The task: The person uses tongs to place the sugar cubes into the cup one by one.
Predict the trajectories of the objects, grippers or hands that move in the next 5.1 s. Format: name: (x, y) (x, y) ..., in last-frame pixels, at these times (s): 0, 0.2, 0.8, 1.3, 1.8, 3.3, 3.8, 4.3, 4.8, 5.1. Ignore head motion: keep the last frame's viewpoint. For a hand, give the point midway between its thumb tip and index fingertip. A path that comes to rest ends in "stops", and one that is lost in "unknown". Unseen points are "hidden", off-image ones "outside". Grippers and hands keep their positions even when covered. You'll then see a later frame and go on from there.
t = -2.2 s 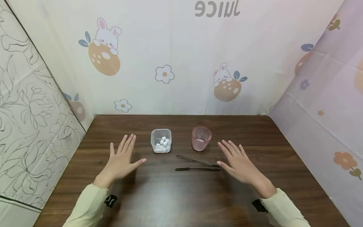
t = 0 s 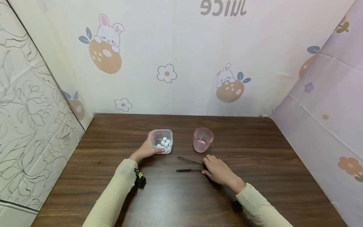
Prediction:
dark metal tongs: (198, 166) (198, 165) (194, 158) (188, 144) (180, 138) (168, 139) (168, 138) (170, 138) (174, 135) (177, 133)
right hand: (209, 170) (210, 170) (206, 162) (200, 147) (191, 139) (183, 136) (184, 136) (187, 138) (188, 139) (191, 136)

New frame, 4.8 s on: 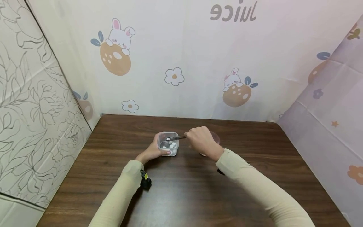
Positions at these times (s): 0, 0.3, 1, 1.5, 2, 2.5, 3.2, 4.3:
dark metal tongs: (181, 137) (184, 136) (193, 134) (202, 133) (211, 133) (222, 136) (224, 141) (217, 142)
white sugar cube: (168, 139) (170, 136) (176, 134) (184, 132) (194, 132) (204, 133) (208, 139) (207, 142)
right hand: (195, 142) (198, 139) (207, 137) (215, 135) (224, 136) (234, 139) (237, 144) (233, 147)

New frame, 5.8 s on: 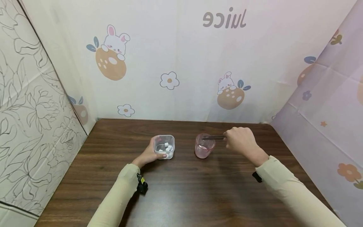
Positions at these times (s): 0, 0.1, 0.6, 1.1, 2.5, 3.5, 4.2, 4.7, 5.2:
dark metal tongs: (218, 137) (219, 137) (216, 135) (203, 135) (176, 140) (169, 143) (167, 142) (169, 142) (172, 140)
right hand: (234, 141) (235, 141) (232, 139) (216, 138) (192, 144) (184, 140) (182, 140) (183, 140) (188, 139)

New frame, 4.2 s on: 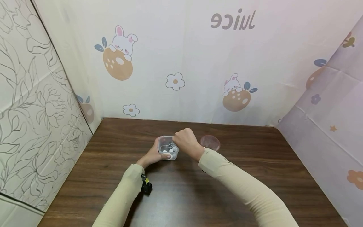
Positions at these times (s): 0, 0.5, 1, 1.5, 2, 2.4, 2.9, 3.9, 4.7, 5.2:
dark metal tongs: (172, 143) (174, 143) (177, 141) (183, 139) (188, 136) (195, 135) (208, 133) (225, 142) (220, 144) (219, 144)
white sugar cube: hidden (169, 146) (168, 145) (171, 142) (173, 138) (179, 136) (191, 134) (208, 141) (207, 146) (207, 146)
right hand: (187, 141) (188, 141) (193, 141) (200, 142) (207, 140) (211, 138) (229, 138) (243, 146) (239, 149) (239, 147)

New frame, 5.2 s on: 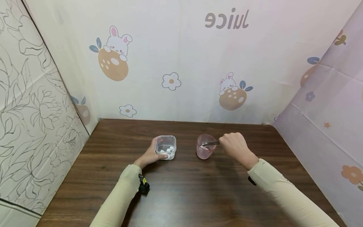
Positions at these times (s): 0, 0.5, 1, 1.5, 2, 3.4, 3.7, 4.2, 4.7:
dark metal tongs: (215, 143) (217, 143) (216, 136) (206, 135) (192, 139) (174, 147) stops
right hand: (234, 145) (237, 145) (235, 140) (225, 138) (210, 140) (189, 150) stops

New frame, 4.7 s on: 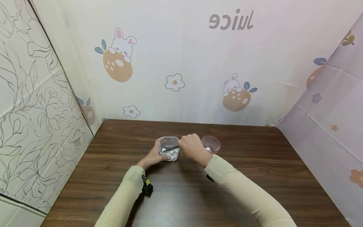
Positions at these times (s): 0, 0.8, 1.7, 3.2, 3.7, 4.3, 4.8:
dark metal tongs: (176, 147) (183, 141) (201, 137) (222, 146) (219, 146) (218, 147) (221, 142)
white sugar cube: (164, 149) (168, 143) (185, 136) (207, 146) (206, 148) stops
right hand: (190, 150) (198, 146) (219, 141) (240, 148) (235, 149) (233, 151) (238, 145)

